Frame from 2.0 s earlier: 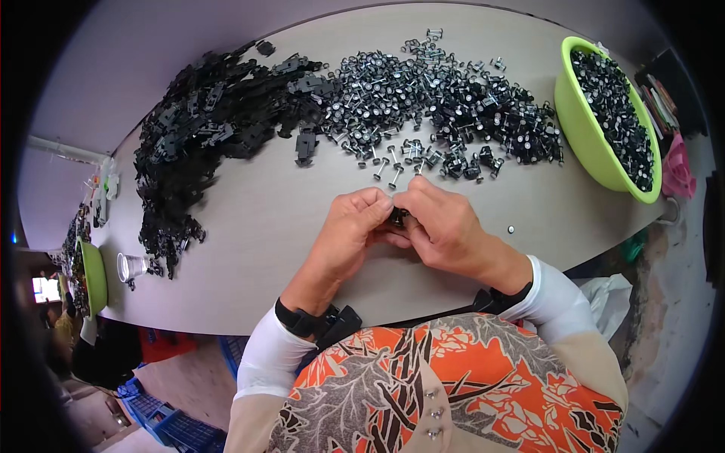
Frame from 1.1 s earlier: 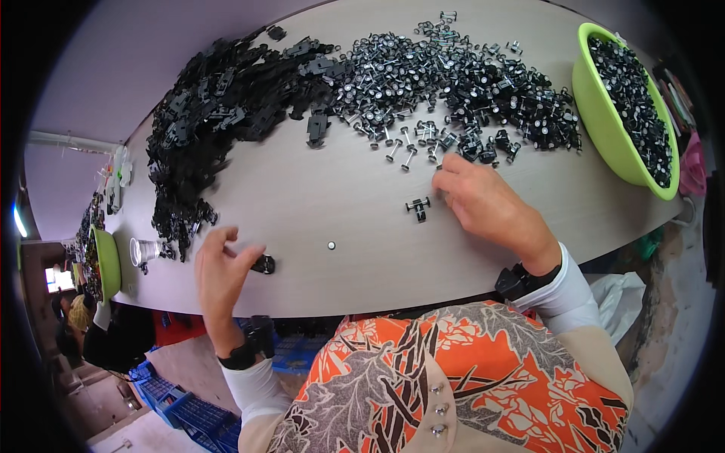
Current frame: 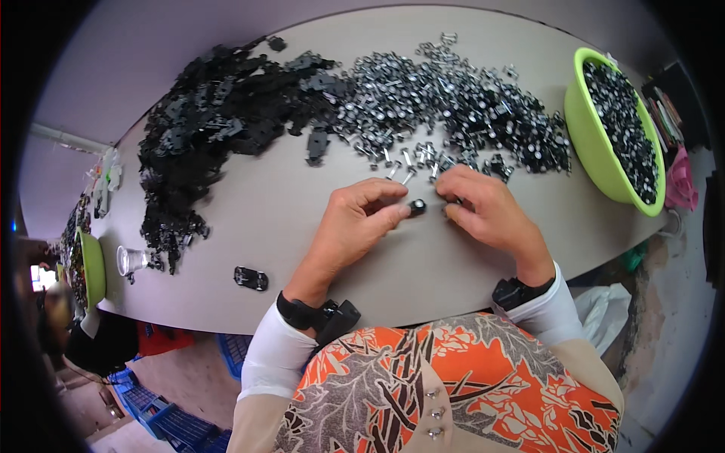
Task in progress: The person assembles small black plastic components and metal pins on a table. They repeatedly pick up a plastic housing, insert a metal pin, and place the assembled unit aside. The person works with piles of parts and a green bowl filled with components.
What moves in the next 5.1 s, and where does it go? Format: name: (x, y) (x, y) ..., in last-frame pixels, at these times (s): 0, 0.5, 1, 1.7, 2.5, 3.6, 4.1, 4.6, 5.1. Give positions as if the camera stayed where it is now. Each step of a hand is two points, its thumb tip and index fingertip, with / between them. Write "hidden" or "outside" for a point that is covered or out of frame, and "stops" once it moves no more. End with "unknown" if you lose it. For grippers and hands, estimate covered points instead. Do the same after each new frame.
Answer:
black plastic toy car chassis: (317, 145) (307, 142) (396, 219) (394, 229) (396, 222) (388, 217) (392, 213) (398, 223) (317, 251)
black gearbox with wheels: (416, 207) (410, 199) (410, 199) (410, 199) (410, 199) (425, 227) (402, 212) hidden hidden
metal axle pin with wheels: (452, 200) (443, 207) (446, 220) (414, 222) (407, 219) hidden hidden hidden hidden
left hand: (403, 209)/(404, 198) (314, 146)/(309, 138) (400, 218)/(404, 205) (400, 209)/(405, 218) (396, 206)/(400, 212) (386, 213)/(386, 198) (380, 194)/(396, 202) (392, 211)/(393, 227) (322, 248)/(303, 250)
right hand: (452, 207)/(446, 194) (442, 201)/(440, 194) (451, 226)/(449, 210) (419, 235)/(404, 207) (448, 193)/(437, 187) (442, 223)/(436, 216) (418, 216)/(411, 212) (407, 234)/(403, 227) (454, 184)/(443, 176)

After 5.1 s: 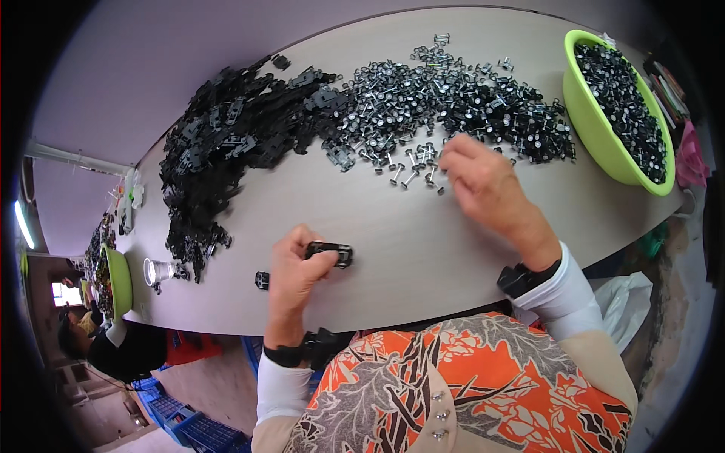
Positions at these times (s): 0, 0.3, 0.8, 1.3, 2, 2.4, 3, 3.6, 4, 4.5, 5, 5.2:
black plastic toy car chassis: (330, 254) (293, 258) (283, 261) stops
black plastic toy car chassis: (340, 156) (340, 156) (337, 147) (379, 176) (401, 193) (405, 210) (421, 234) (413, 222) (406, 217) (399, 231) (408, 219) (402, 225)
left hand: (336, 251)/(317, 253) (284, 260)/(263, 266) (342, 156)/(327, 138) (389, 191)/(389, 172) (415, 196)/(407, 184) (409, 201)/(410, 203) (414, 215)/(417, 222) (406, 204)/(420, 203) (394, 197)/(409, 198) (390, 200)/(420, 203) (401, 216)/(399, 224) (399, 218)/(396, 227)
right hand: (455, 181)/(443, 174) (443, 193)/(445, 197) (437, 207)/(438, 207) (442, 201)/(436, 193) (452, 178)/(442, 157) (428, 217)/(414, 196) (440, 232)/(427, 217) (473, 224)/(466, 223) (463, 227)/(467, 222) (419, 240)/(414, 233) (427, 227)/(425, 225) (424, 231)/(411, 230)

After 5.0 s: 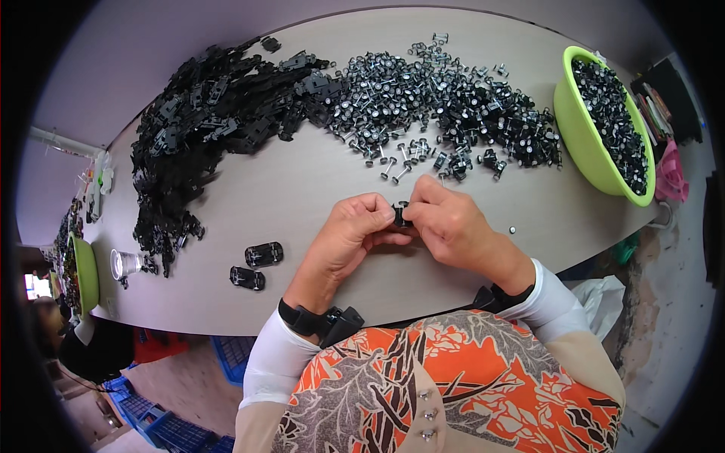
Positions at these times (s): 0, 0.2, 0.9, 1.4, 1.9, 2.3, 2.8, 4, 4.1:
black plastic toy car chassis: (401, 215) (397, 221) (282, 255) (287, 255) stops
metal axle pin with wheels: hidden hidden hidden (432, 199) (468, 195) (467, 181) (455, 185) stops
left hand: (391, 212)/(389, 220) (390, 213)/(386, 222) (278, 262)/(263, 264) (365, 139)/(363, 122) (404, 156)/(402, 140) (409, 151)/(408, 138) (409, 189)/(410, 171) (330, 131)/(315, 115) (312, 125)/(296, 110)
right hand: (417, 224)/(416, 222) (415, 228)/(403, 227) (445, 194)/(444, 192) (444, 204)/(440, 198) (474, 202)/(462, 191) (474, 192)/(461, 179) (462, 194)/(449, 181) stops

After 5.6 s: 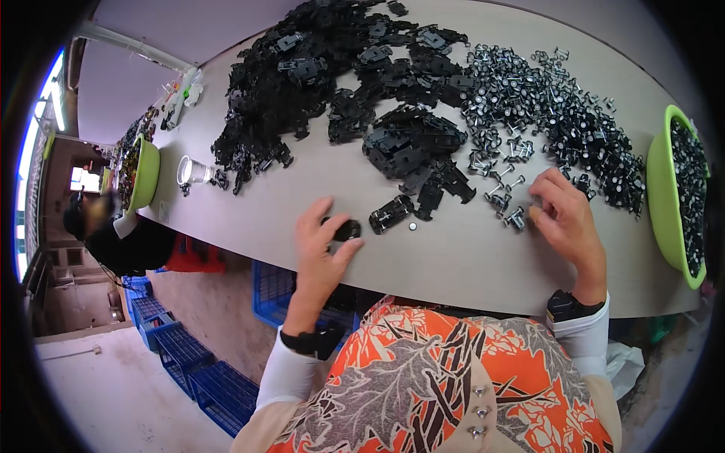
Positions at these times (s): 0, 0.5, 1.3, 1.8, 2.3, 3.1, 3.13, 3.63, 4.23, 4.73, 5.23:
black plastic toy car chassis: (344, 230) (289, 286) hidden hidden hidden hidden hidden hidden hidden hidden hidden
black plastic toy car chassis: hidden hidden hidden (421, 183) (475, 207) (486, 250) (487, 249) (462, 209) (499, 216) (498, 215) (496, 226)
black gearbox with wheels: hidden hidden hidden hidden hidden hidden hidden (526, 210) (538, 216) (510, 218) hidden
metal axle pin with wheels: hidden (536, 202) (503, 237) (510, 219) (504, 215) (502, 252) (503, 251) hidden hidden hidden hidden
left hand: (354, 243)/(343, 216) (307, 277)/(297, 267) (329, 273)/(325, 259) (413, 192)/(408, 185) (471, 213)/(475, 203) (499, 245)/(496, 240) (498, 245)/(495, 241) (483, 196)/(488, 187) (493, 203)/(503, 204) (489, 205)/(490, 210) (492, 215)/(488, 222)
right hand: (540, 209)/(538, 197) (535, 210)/(534, 195) (509, 249)/(504, 237) (516, 228)/(511, 215) (507, 230)/(508, 211) (504, 261)/(506, 246) (504, 262)/(507, 246) (534, 215)/(526, 202) (533, 230)/(541, 220) (516, 226)/(515, 221) (505, 236)/(510, 238)

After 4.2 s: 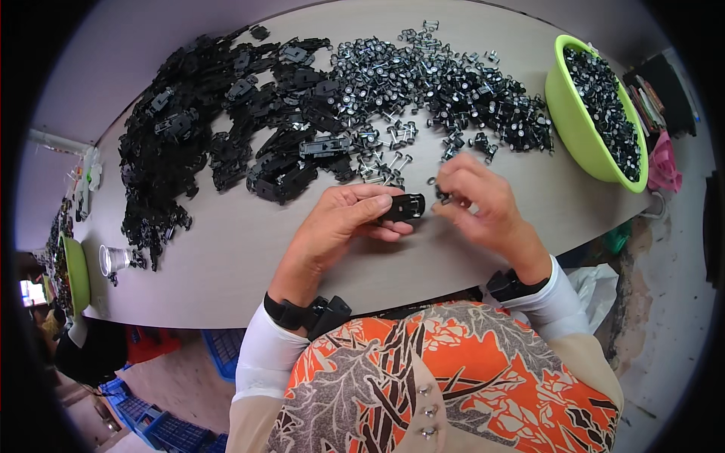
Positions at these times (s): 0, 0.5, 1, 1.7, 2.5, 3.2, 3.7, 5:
black plastic toy car chassis: (400, 207) (397, 207) (399, 218) (285, 336) hidden hidden hidden hidden
black plastic toy car chassis: (342, 204) (342, 204) (342, 204) (342, 204) (329, 200) (378, 204) (379, 215) (400, 207)
black gearbox with wheels: (441, 193) (411, 206) hidden hidden hidden hidden hidden hidden
left hand: (388, 197)/(402, 194) (385, 201)/(388, 205) (391, 209)/(390, 217) (286, 335)/(260, 333) (325, 203)/(310, 198) (384, 186)/(382, 191) (375, 187)/(377, 204) (381, 184)/(399, 190)
right hand: (441, 208)/(444, 195) (420, 211)/(416, 207) (413, 224)/(418, 225) (435, 176)/(423, 163) (418, 172)/(419, 169) (403, 206)/(383, 177) (390, 228)/(381, 198) (444, 203)/(439, 198)

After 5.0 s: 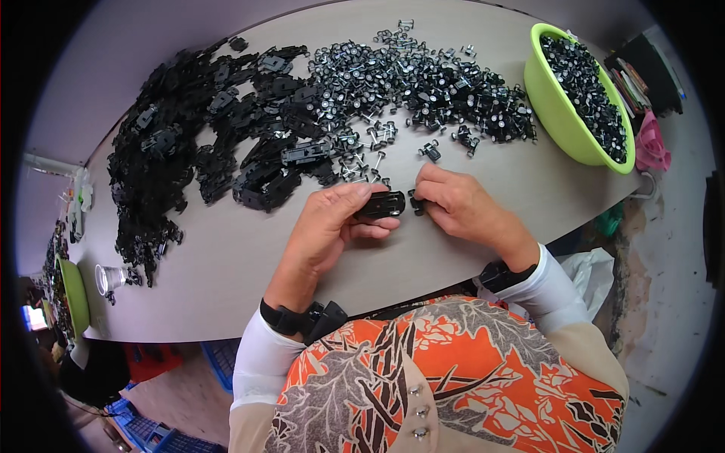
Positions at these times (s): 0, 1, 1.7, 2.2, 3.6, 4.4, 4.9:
black plastic toy car chassis: (381, 205) (380, 210) (290, 315) hidden hidden hidden hidden
black plastic toy car chassis: (360, 203) (360, 203) (360, 203) (360, 203) (363, 202) (376, 210) (377, 193)
black gearbox with wheels: (416, 203) (384, 208) hidden hidden hidden hidden hidden
black gearbox with wheels: (429, 151) (429, 151) (429, 151) (429, 151) (429, 151) (429, 151) (435, 166)
metal axle pin with wheels: hidden hidden hidden (378, 192) (392, 206) hidden hidden
left hand: (364, 185)/(383, 190) (371, 200)/(370, 215) (292, 320)/(269, 319) (248, 314)/(249, 309) (363, 186)/(365, 190) (368, 183)/(373, 199) (365, 173)/(373, 177)
right hand: (429, 200)/(423, 196) (400, 219)/(401, 216) (416, 194)/(405, 189) (393, 197)/(394, 184) (403, 216)/(387, 189) (386, 221)/(372, 192) (438, 171)/(438, 166)

